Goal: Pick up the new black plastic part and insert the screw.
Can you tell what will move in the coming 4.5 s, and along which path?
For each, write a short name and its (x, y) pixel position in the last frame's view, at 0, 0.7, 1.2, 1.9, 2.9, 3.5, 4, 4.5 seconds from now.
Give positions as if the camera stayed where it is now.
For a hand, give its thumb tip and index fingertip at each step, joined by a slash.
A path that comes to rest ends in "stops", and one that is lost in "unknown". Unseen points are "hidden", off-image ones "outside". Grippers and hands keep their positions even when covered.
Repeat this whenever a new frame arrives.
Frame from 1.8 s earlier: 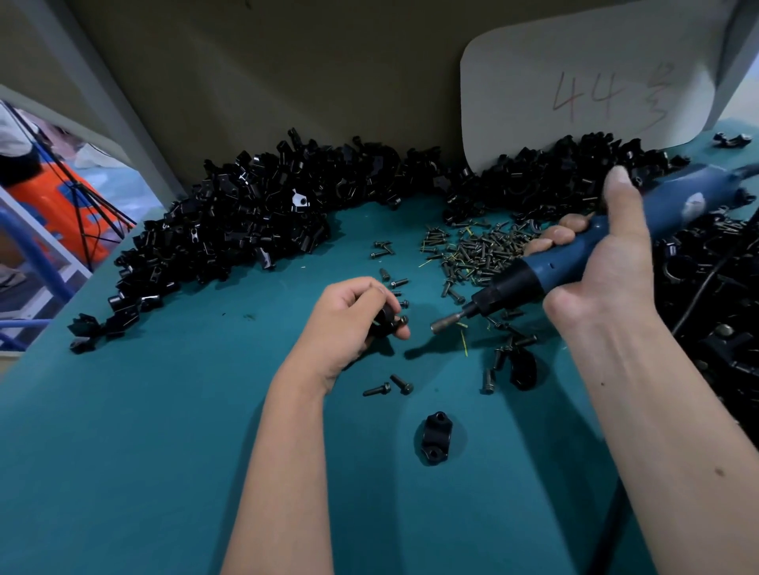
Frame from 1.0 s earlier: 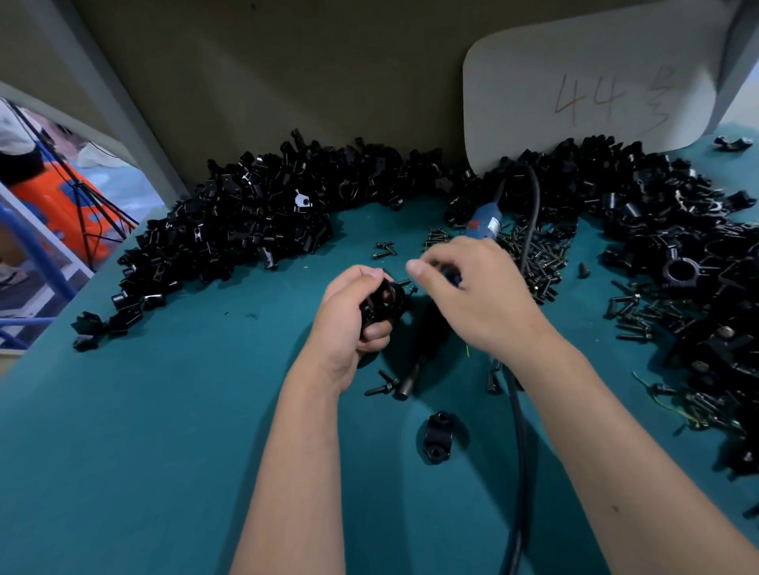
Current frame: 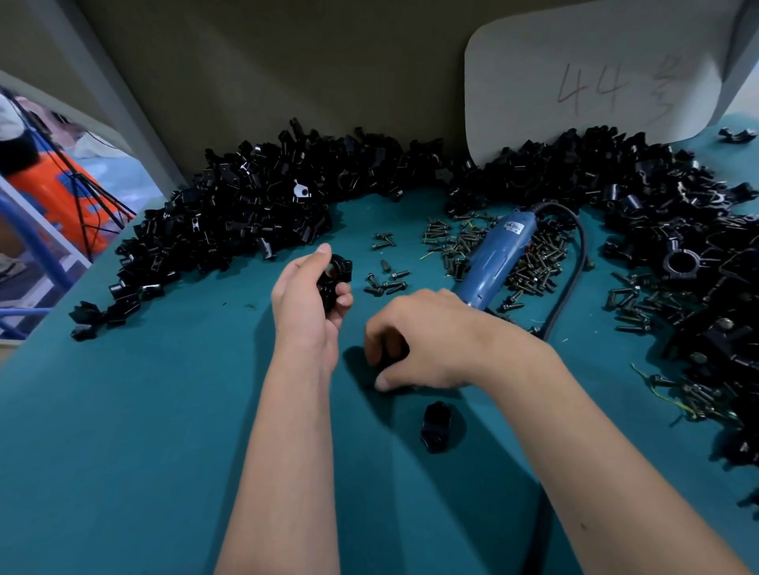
black plastic ring clamp: (333, 280) (372, 286) (392, 287) (395, 286) (396, 284) (403, 274) (409, 281) (403, 276)
small metal screw: hidden (433, 252) (415, 269) (407, 258) (417, 258) (424, 263) (430, 268) hidden
left hand: (332, 251)/(328, 262) (374, 255)/(381, 270) (394, 259)/(407, 270) (396, 253)/(413, 266) (395, 265)/(428, 257) (414, 284)/(418, 247) (420, 288)/(430, 274) (413, 286)/(425, 265)
right hand: (370, 378)/(376, 359) (454, 236)/(446, 234) (419, 260)/(416, 264) (411, 255)/(423, 271) (417, 244)/(418, 264) (416, 244)/(432, 265) (433, 256)/(425, 262) (416, 242)/(467, 280)

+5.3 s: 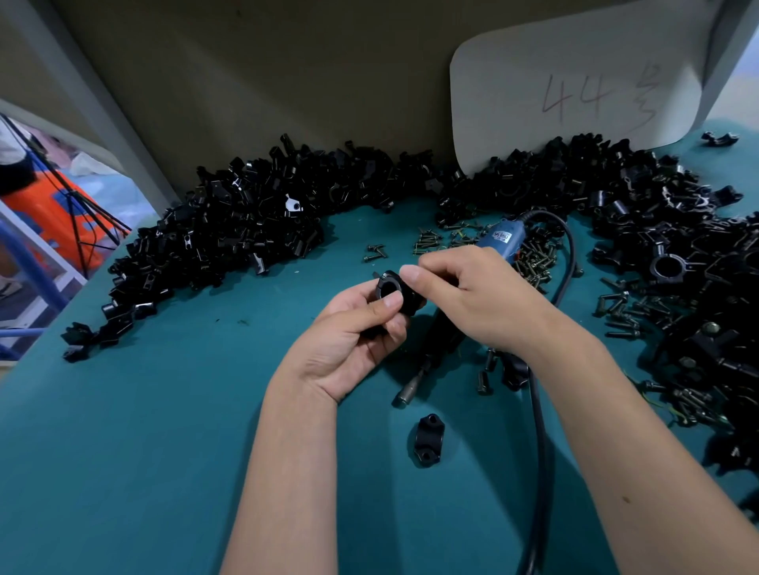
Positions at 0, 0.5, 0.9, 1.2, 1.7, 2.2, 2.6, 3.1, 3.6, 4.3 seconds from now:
blue electric screwdriver: (460, 308) (460, 308) (460, 308) (460, 308) (460, 308) (460, 308) (460, 308) (460, 308) (464, 296) (476, 278)
black plastic ring clamp: (395, 294) (391, 291) (395, 293) (395, 294) (391, 290) (392, 296) (389, 286) (399, 280) (368, 297) (376, 298)
left hand: (404, 295)/(416, 284) (397, 292)/(410, 283) (403, 295)/(415, 285) (404, 295)/(418, 285) (399, 292)/(406, 280) (410, 301)/(407, 288) (406, 290)/(398, 268) (423, 297)/(406, 277) (363, 256)/(378, 288) (377, 261)/(373, 292)
right hand: (403, 266)/(449, 299) (399, 255)/(435, 299) (401, 249)/(450, 293) (397, 260)/(442, 298) (402, 255)/(446, 295) (405, 268)/(429, 293) (401, 250)/(431, 291) (425, 246)/(446, 299) (442, 284)/(507, 257) (456, 266)/(483, 245)

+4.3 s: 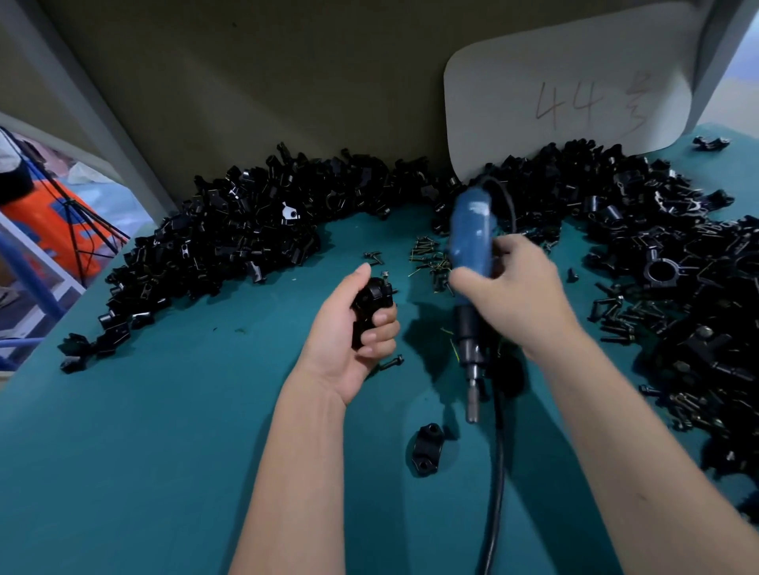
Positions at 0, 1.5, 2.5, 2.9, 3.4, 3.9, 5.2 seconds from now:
blue electric screwdriver: (472, 285) (451, 324) stops
black plastic ring clamp: (372, 306) (386, 294) (388, 305) (386, 304) (383, 300) (389, 295) (387, 287)
small metal screw: (385, 279) (409, 278) (416, 280) (411, 285) (401, 276) (405, 270) hidden
left hand: (373, 269)/(370, 300) (390, 299)/(397, 294) (400, 306)/(401, 309) (397, 305)/(400, 307) (395, 307)/(403, 304) (409, 295)/(425, 292) (400, 288)/(401, 282)
right hand: (452, 273)/(478, 252) (410, 266)/(410, 283) (417, 260)/(412, 264) (410, 266)/(413, 271) (415, 263)/(396, 263) (422, 230)/(400, 265) (405, 249)/(406, 266)

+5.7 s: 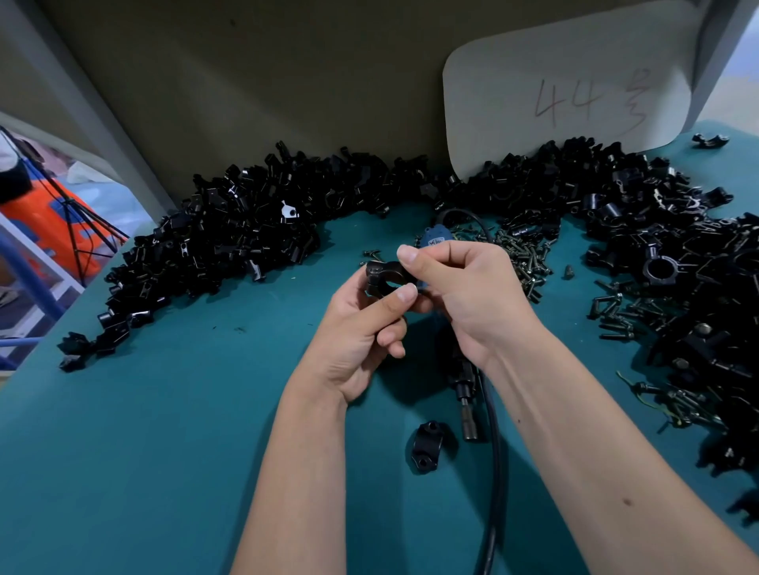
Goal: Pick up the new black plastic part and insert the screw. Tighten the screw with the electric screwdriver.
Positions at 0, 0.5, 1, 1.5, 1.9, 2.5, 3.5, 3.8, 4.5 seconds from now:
blue electric screwdriver: (451, 322) (448, 318) (516, 250) (586, 222) (581, 233) (580, 222) (583, 223) (584, 224) (597, 223)
black plastic ring clamp: (389, 282) (371, 291) (363, 306) (381, 328) (390, 349) (405, 357) (412, 358) (412, 356) (410, 350)
small metal screw: hidden (386, 258) (366, 279) (402, 311) (412, 343) hidden hidden hidden hidden
left hand: (413, 290)/(408, 278) (381, 277)/(389, 285) (373, 278)/(384, 301) (398, 306)/(385, 327) (409, 328)/(386, 356) (416, 340)/(403, 350) (431, 332)/(407, 348) (428, 331)/(408, 347) (438, 374)/(438, 360)
right hand: (400, 251)/(410, 271) (418, 300)/(467, 282) (490, 209)/(503, 219) (575, 150)/(574, 178) (582, 166)/(579, 201) (557, 174)/(569, 192) (577, 167)/(584, 194) (576, 170)/(583, 195) (674, 153)/(588, 179)

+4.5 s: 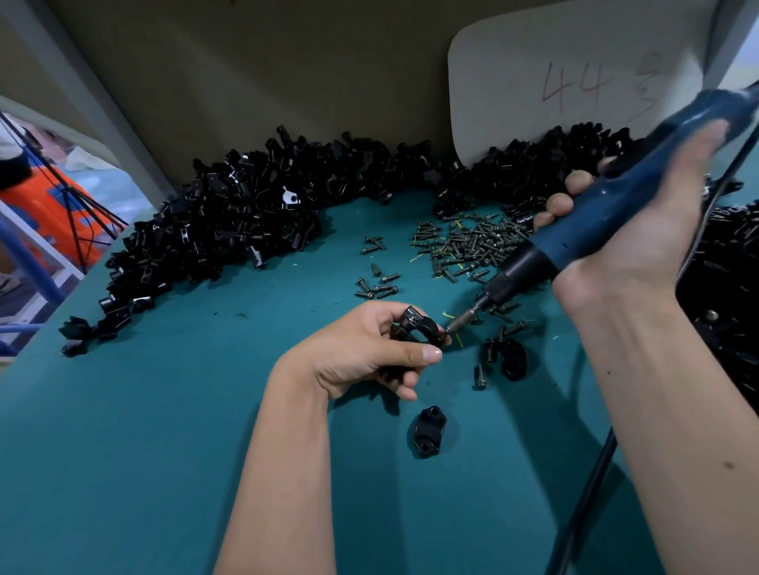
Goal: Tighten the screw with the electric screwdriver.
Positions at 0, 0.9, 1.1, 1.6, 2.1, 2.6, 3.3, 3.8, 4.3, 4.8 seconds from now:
blue electric screwdriver: (605, 207) (559, 182) (557, 187) (565, 198) (584, 200) (580, 194) (572, 196) (575, 200) (574, 193) (573, 190)
black plastic ring clamp: (413, 336) (390, 334) (391, 334) (399, 339) (402, 336) (407, 344) (402, 344) stops
left hand: (440, 359)/(441, 346) (414, 348)/(421, 347) (414, 350)/(422, 350) (418, 355)/(428, 359) (425, 308)/(400, 332) (417, 323)/(401, 335) (412, 323)/(398, 332) stops
right hand: (688, 133)/(597, 162) (622, 137)/(566, 132) (619, 140)/(566, 139) (583, 119)/(550, 158) (567, 121)/(571, 154) (546, 158)/(568, 169) (543, 158)/(562, 177) (546, 163)/(563, 179) (547, 159)/(561, 177) (547, 157)/(561, 178)

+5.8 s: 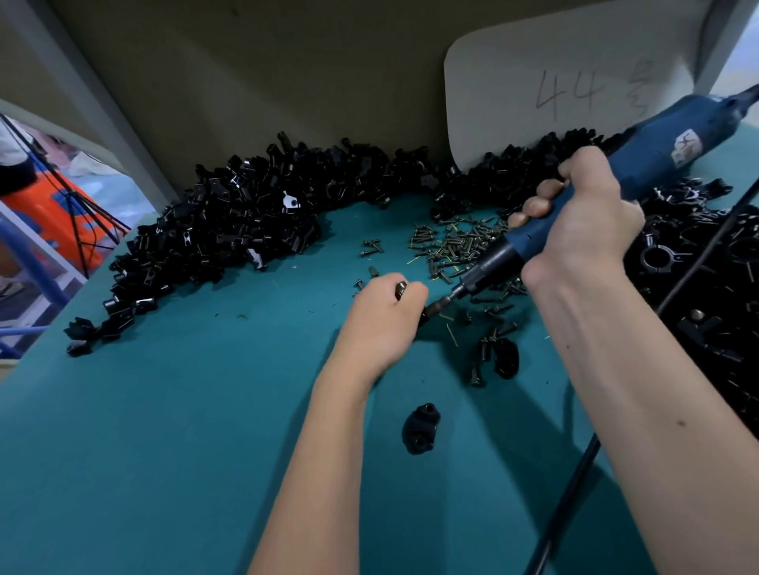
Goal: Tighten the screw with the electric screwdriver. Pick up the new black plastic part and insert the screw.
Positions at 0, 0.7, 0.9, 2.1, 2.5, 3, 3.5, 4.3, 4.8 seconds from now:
blue electric screwdriver: (587, 196) (555, 193) (555, 184) (531, 207) (538, 195) (513, 219) (446, 267) (441, 294) (441, 294)
black plastic ring clamp: (406, 299) (381, 288) (381, 285) (378, 288) (386, 287) (299, 280) (312, 284) (363, 267) (608, 216)
left hand: (413, 288)/(403, 306) (388, 274)/(383, 296) (393, 273)/(385, 299) (398, 291)/(370, 298) (401, 289)/(378, 301) (328, 269)/(306, 292) (339, 274)/(311, 292) (383, 242)/(374, 273) (623, 255)/(619, 223)
right hand: (549, 173)/(569, 183) (530, 159)/(545, 176) (541, 138)/(551, 166) (529, 162)/(534, 186) (532, 148)/(540, 172) (489, 160)/(497, 183) (431, 228)/(458, 259) (474, 243)/(494, 245) (604, 176)/(606, 212)

